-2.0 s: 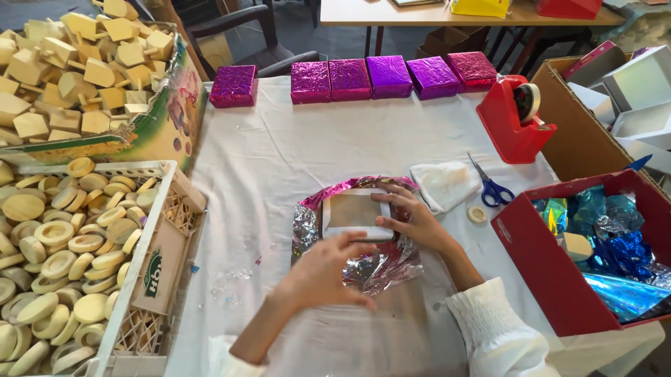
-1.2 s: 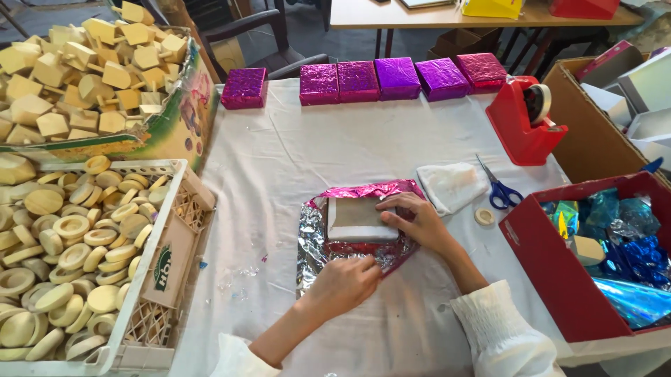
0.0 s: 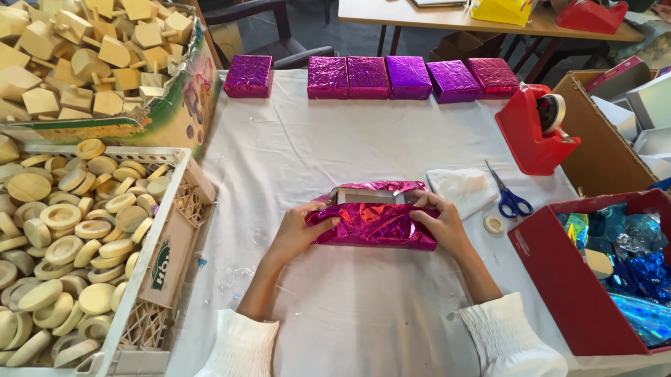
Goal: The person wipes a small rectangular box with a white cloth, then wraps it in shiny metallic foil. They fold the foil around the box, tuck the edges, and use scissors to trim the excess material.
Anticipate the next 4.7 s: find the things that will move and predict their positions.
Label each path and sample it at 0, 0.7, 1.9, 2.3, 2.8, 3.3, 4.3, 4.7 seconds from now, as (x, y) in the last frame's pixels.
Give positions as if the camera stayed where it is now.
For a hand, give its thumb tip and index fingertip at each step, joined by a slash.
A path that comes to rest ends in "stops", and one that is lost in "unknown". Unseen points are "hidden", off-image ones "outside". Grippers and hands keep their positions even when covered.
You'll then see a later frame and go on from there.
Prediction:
small white rectangular box: (370, 199) (364, 207) (361, 209) (355, 208) stops
left hand: (338, 223)/(333, 218) (337, 224)/(323, 223) (350, 222)/(333, 195) (349, 217)/(333, 199) (348, 217)/(335, 198) (333, 212)/(328, 203) (339, 227)/(341, 208) (318, 221)/(325, 203)
right hand: (411, 214)/(417, 213) (409, 222)/(413, 224) (387, 226)/(389, 207) (385, 224)/(386, 216) (353, 262)/(365, 219) (355, 260)/(363, 220) (344, 273)/(353, 226) (341, 277)/(345, 222)

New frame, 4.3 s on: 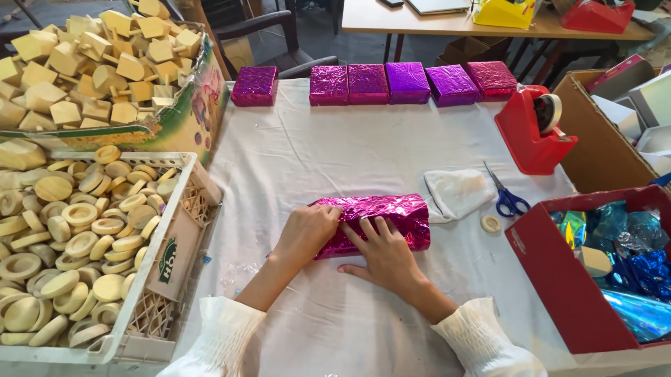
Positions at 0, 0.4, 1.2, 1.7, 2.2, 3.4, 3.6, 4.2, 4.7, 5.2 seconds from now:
left hand: (335, 226)/(337, 208) (314, 220)/(320, 203) (359, 224)/(360, 210) (363, 244)/(361, 209) (363, 250)/(361, 210) (360, 249)/(351, 236) stops
right hand: (339, 270)/(348, 225) (336, 273)/(340, 221) (349, 255)/(357, 228) (371, 235)/(375, 203) (389, 224)/(383, 212) (376, 235)/(367, 226) (374, 236)/(368, 227) (368, 232)/(366, 224) (369, 238)/(368, 228) (362, 253)/(365, 231)

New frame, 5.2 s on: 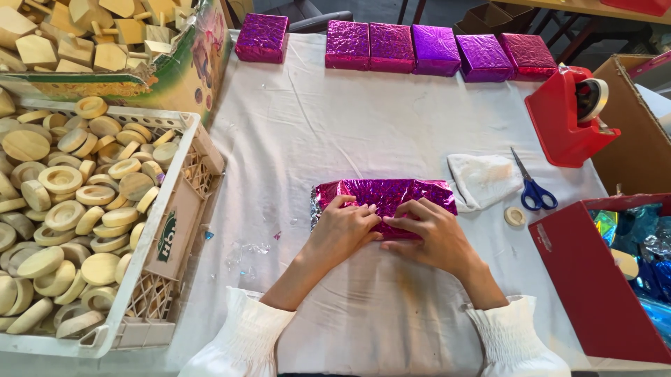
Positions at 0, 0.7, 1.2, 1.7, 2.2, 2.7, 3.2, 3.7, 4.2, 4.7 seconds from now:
left hand: (381, 238)/(375, 223) (382, 240)/(377, 219) (385, 245)/(392, 183) (320, 205)/(324, 193) (369, 221)/(363, 184) (376, 245)/(382, 207) (376, 244)/(380, 207) (356, 225)/(372, 197) (360, 201)/(359, 182) (358, 206)/(329, 168)
right hand: (386, 246)/(391, 222) (390, 245)/(396, 230) (395, 245)/(391, 223) (394, 244)/(392, 226) (395, 243)/(393, 226) (396, 242)/(403, 231) (394, 238)/(406, 229) (410, 208)/(409, 201) (418, 199)/(420, 183) (409, 208)/(418, 200)

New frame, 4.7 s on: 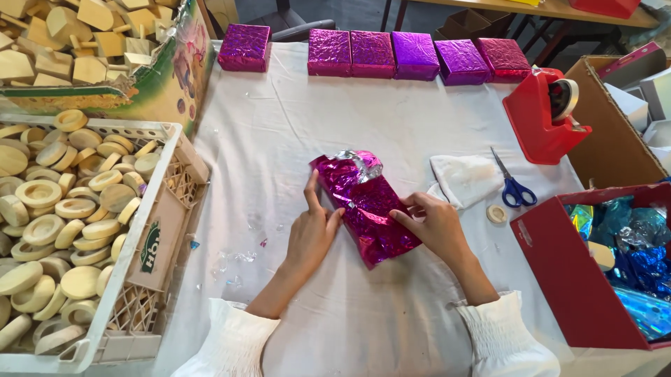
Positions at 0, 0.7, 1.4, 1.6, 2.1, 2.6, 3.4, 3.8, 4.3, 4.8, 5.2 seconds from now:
pink metallic foil sheet: (365, 208) (365, 204) (365, 205) (367, 207) (368, 209) (370, 209) (377, 200) (391, 171) (371, 169) (374, 185) (347, 186)
left hand: (343, 212)/(313, 175) (371, 234)/(367, 229) (373, 238)/(364, 226) (353, 212)/(346, 203) (350, 208)/(338, 184) (350, 209)/(329, 184) (351, 209)/(342, 188) (340, 185)/(336, 164) (359, 156)/(342, 133) (367, 171)/(357, 152) (322, 165)/(330, 116)
right hand: (393, 212)/(402, 203) (384, 232)/(381, 215) (385, 228)/(382, 205) (393, 209)/(387, 200) (386, 217)/(388, 210) (392, 207)/(397, 195) (411, 195)/(409, 183) (443, 181)/(429, 174) (412, 161)/(408, 157) (411, 179)/(408, 163) (386, 177)/(375, 146)

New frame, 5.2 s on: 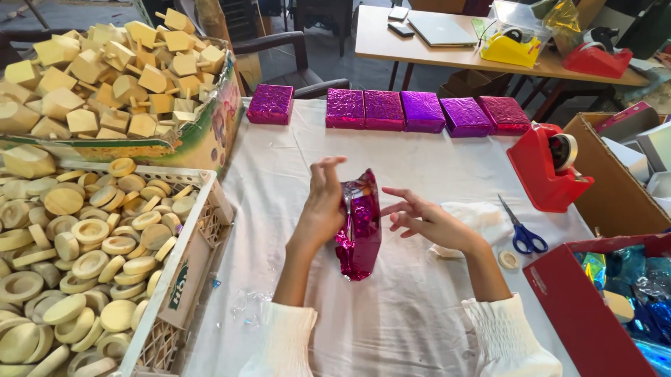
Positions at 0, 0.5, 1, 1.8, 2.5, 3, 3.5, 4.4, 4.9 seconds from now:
pink metallic foil sheet: (360, 225) (363, 222) (383, 224) (380, 231) (384, 232) (385, 234) (387, 234) (393, 236) (394, 241)
left hand: (337, 205)/(344, 161) (359, 218)/(341, 160) (355, 215)/(343, 159) (391, 218)/(384, 190) (387, 206)/(375, 206) (383, 206)/(384, 201) (395, 201)/(391, 199) (404, 202)/(397, 199) (400, 199)/(396, 173)
right hand: (396, 217)/(385, 188) (371, 257)/(385, 179) (412, 227)/(408, 177) (413, 219)/(411, 176) (412, 221)/(419, 192) (409, 226)/(415, 196) (410, 228)/(415, 188) (408, 210)/(409, 201) (407, 213)/(407, 205)

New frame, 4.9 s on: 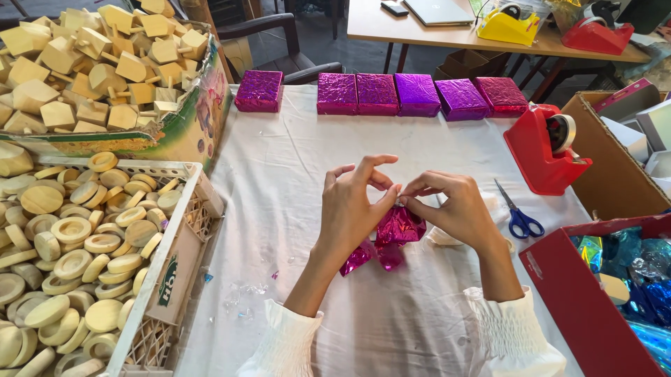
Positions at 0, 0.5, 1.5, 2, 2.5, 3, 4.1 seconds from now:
pink metallic foil sheet: (393, 230) (393, 233) (391, 232) (391, 233) (396, 231) (385, 244) (377, 245)
blue-handled scissors: (518, 215) (518, 215) (518, 215) (518, 215) (518, 215) (508, 203) (473, 193)
left hand: (399, 186)/(394, 159) (407, 195)/(398, 167) (392, 203)/(391, 192) (400, 194)/(399, 189) (390, 200)/(388, 180) (386, 201)/(385, 179) (386, 194)/(381, 171)
right hand: (407, 201)/(406, 192) (408, 202)/(407, 193) (404, 200)/(404, 191) (405, 201)/(404, 191) (458, 181)/(464, 179) (520, 218)/(522, 219) (498, 222)/(507, 190)

